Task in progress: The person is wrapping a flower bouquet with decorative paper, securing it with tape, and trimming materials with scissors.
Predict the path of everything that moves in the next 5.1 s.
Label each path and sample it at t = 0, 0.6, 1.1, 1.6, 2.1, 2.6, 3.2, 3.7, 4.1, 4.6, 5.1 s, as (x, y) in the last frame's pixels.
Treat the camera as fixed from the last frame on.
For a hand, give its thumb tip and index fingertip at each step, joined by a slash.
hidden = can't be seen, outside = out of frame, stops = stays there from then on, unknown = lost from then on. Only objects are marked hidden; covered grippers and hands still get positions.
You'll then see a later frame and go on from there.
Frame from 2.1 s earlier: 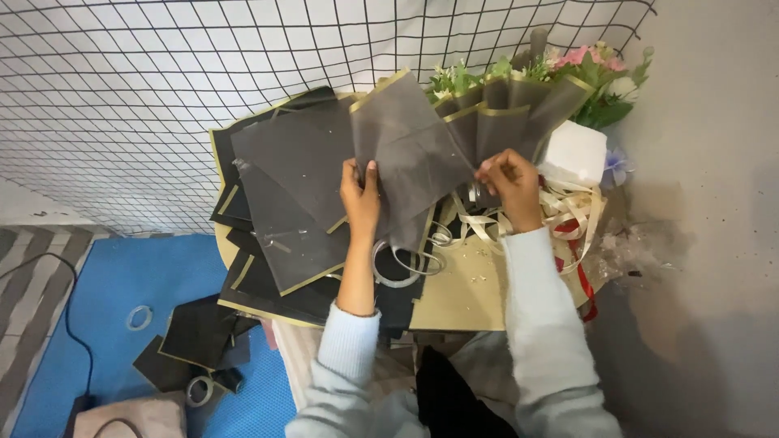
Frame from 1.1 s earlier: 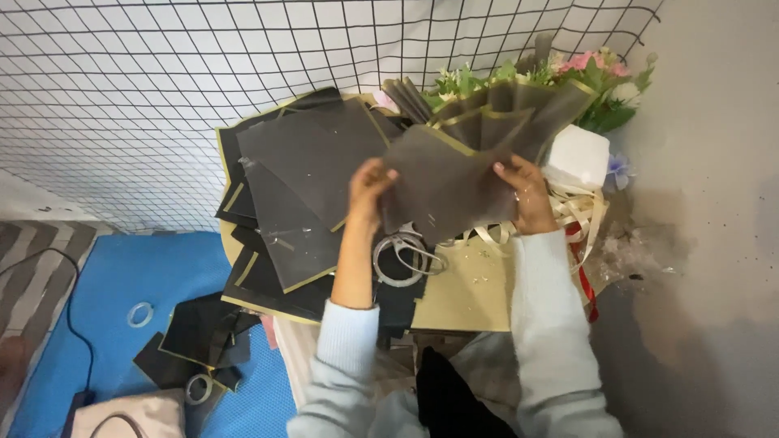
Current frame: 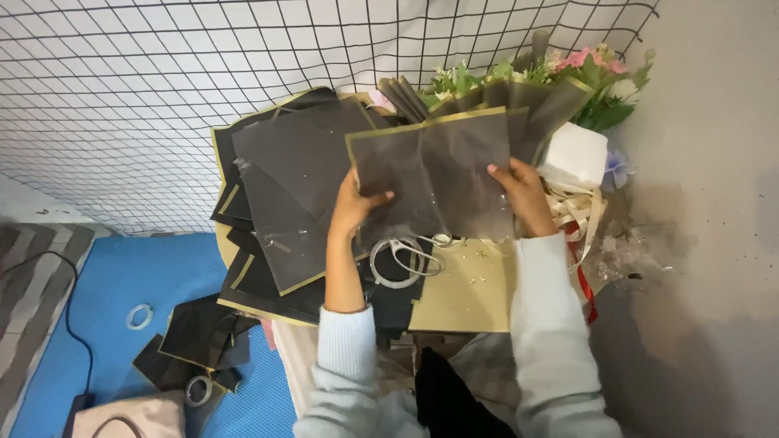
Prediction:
gray gold-edged wrapping sheet: (432, 178) (426, 171) (428, 167) (440, 162) (432, 152) (436, 159) (439, 172) (448, 171) (451, 166) (442, 185) (440, 187)
left hand: (399, 196)/(378, 162) (376, 175)/(357, 155) (379, 174)/(364, 155) (392, 178)/(388, 168) (383, 190)/(376, 165) (399, 172)/(388, 158) (421, 191)/(415, 175) (420, 176)/(413, 169) (428, 198)/(414, 174) (427, 184)/(410, 167) (435, 201)/(408, 170)
right hand: (488, 167)/(484, 161) (483, 170)/(481, 171) (483, 171)/(489, 176) (457, 196)/(457, 181) (469, 170)/(468, 154) (471, 168)/(468, 161) (467, 179)/(472, 170) (472, 174)/(478, 167) (468, 175)/(475, 156) (467, 180)/(471, 166) (469, 185)/(472, 173)

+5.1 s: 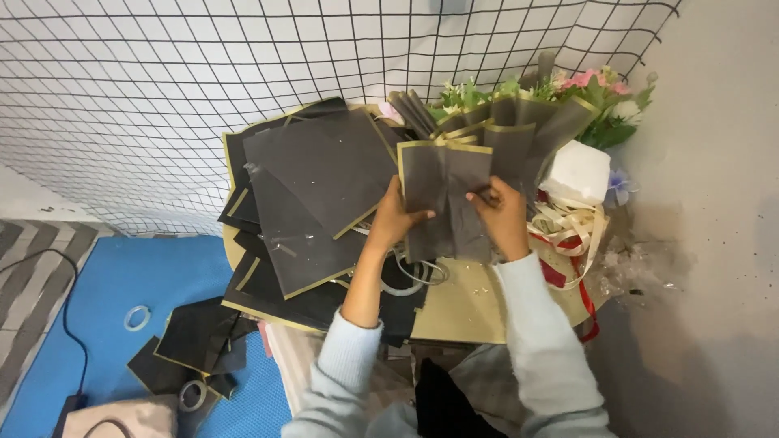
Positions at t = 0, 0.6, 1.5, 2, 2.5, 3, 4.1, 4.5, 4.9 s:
gray gold-edged wrapping sheet: (446, 198) (454, 180) (505, 173) (502, 169) (505, 164) (514, 159) (546, 176) (549, 175) (558, 172)
white flower bouquet in gray paper: (502, 134) (502, 134) (502, 134) (520, 104) (493, 112) (468, 122) (473, 134) (479, 142) (488, 131)
left hand: (442, 212)/(416, 181) (440, 189)/(447, 181) (469, 199)/(448, 194) (496, 196)/(438, 183) (477, 176)/(434, 184) (476, 171)/(450, 184) (452, 204)/(457, 202) (454, 218)/(456, 197) (461, 217)/(459, 202)
right hand: (474, 197)/(477, 185) (463, 189)/(471, 173) (524, 189)/(537, 190) (523, 185)/(539, 174) (523, 185)/(549, 175) (531, 199)/(548, 186) (524, 197)/(537, 185) (524, 195)/(541, 182) (531, 188)/(544, 178)

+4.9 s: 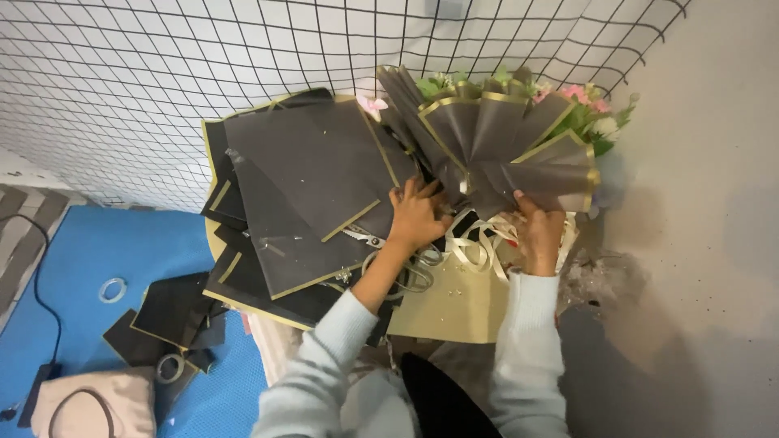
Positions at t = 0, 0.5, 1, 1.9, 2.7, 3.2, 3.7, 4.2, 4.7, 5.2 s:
gray gold-edged wrapping sheet: (543, 180) (515, 184) (451, 219) (431, 192) (429, 184) stops
white flower bouquet in gray paper: (480, 134) (463, 141) (398, 156) (426, 147) stops
left hand: (448, 217)/(447, 200) (451, 177)/(416, 183) (385, 224)/(351, 209) (403, 223)/(419, 208) (418, 223)/(422, 208) (412, 216)/(410, 210) (441, 252)/(447, 239) (416, 245)/(422, 248) (401, 213)/(408, 205) (404, 214)/(408, 210)
right hand: (516, 193)/(529, 184) (496, 205)/(513, 192) (445, 248)/(459, 227) (429, 211)/(459, 185) (428, 215)/(430, 211) (423, 218)/(421, 206) (427, 216)/(424, 207) (436, 218)/(423, 208) (420, 231)/(421, 209) (420, 232)/(419, 209)

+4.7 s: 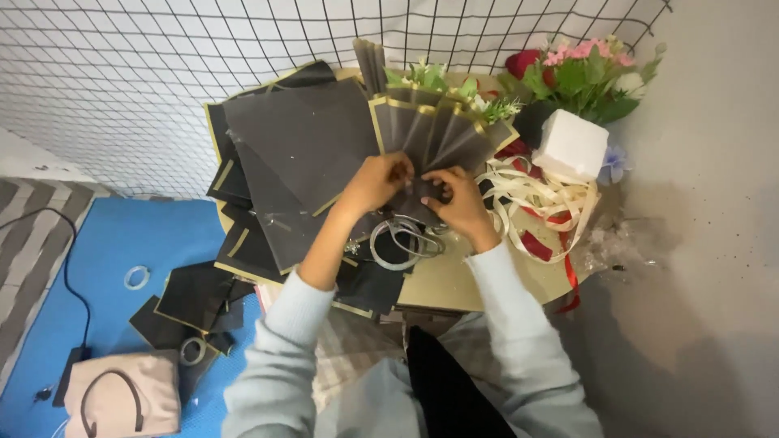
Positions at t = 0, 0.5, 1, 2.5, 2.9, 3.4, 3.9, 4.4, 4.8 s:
gray gold-edged wrapping sheet: (433, 148) (431, 148) (434, 148) (433, 152) (416, 142) (397, 159) (398, 155) (404, 157) (403, 159)
white flower bouquet in gray paper: (431, 116) (429, 115) (431, 115) (428, 115) (415, 109) (407, 102) stops
left hand: (405, 182)/(412, 173) (407, 184)/(412, 180) (400, 192)/(404, 146) (403, 191)/(409, 182) (426, 192)/(412, 167) (416, 170)/(412, 171) (442, 198)/(439, 183) (454, 217)/(462, 217) (431, 216)/(425, 203)
right hand: (425, 201)/(425, 178) (424, 201)/(424, 178) (425, 200)/(426, 177) (439, 184)/(458, 181) (435, 171)/(437, 170) (434, 175)/(460, 147) stops

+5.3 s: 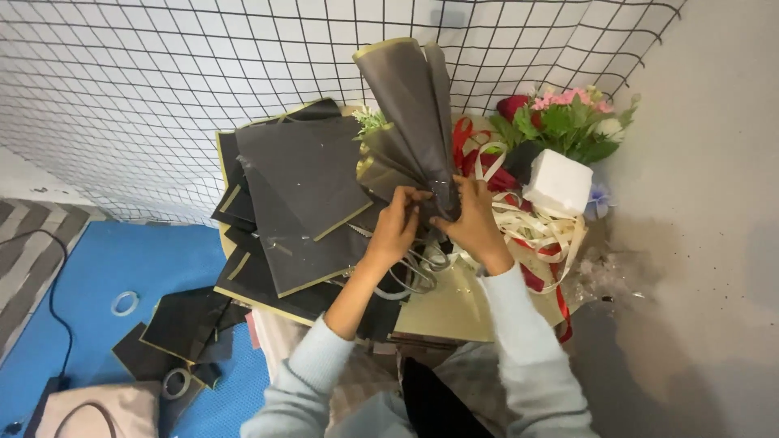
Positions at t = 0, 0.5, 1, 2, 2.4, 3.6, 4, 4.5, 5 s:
gray gold-edged wrapping sheet: (392, 183) (389, 182) (389, 181) (389, 175) (386, 176) (393, 169) (392, 167) (396, 165) (404, 166)
white flower bouquet in gray paper: (411, 136) (409, 137) (408, 135) (405, 131) (407, 133) (415, 133) (414, 132) (418, 133) (425, 128)
left hand: (417, 206)/(419, 197) (424, 216)/(428, 212) (429, 204)/(432, 204) (430, 204)/(426, 193) (433, 201)/(418, 173) (418, 194)/(441, 188) (422, 196)/(437, 186) (436, 194)/(440, 184) (479, 216)/(488, 216)
right hand: (433, 222)/(455, 178) (438, 215)/(454, 179) (437, 217)/(452, 179) (437, 219)/(450, 178) (435, 217)/(449, 178) (436, 206)/(460, 179) (449, 220)/(470, 171) (447, 216)/(475, 176) (474, 194)/(482, 174)

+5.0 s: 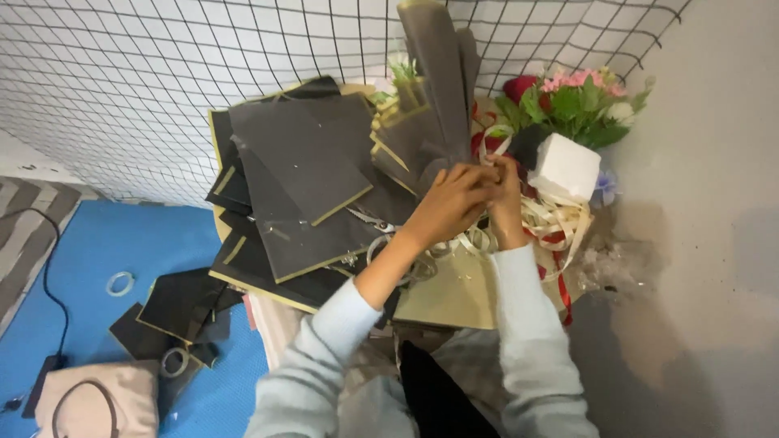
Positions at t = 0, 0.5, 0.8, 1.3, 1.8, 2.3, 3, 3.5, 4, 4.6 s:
left hand: (487, 199)/(497, 199) (492, 210)/(491, 209) (444, 181)/(445, 174) (459, 175)/(468, 172) (451, 198)/(451, 186) (444, 201)/(445, 184) (443, 202)/(445, 184) (442, 201)/(447, 181) (436, 198)/(436, 194) (497, 231)/(500, 211)
right hand: (481, 176)/(490, 156) (481, 173)/(490, 155) (489, 161)/(481, 160) (468, 184)/(470, 181) (469, 177)/(470, 181) (452, 185)/(454, 185) (455, 185)/(458, 185) (456, 183)/(465, 181) (450, 177)/(470, 177) (496, 169)/(498, 173)

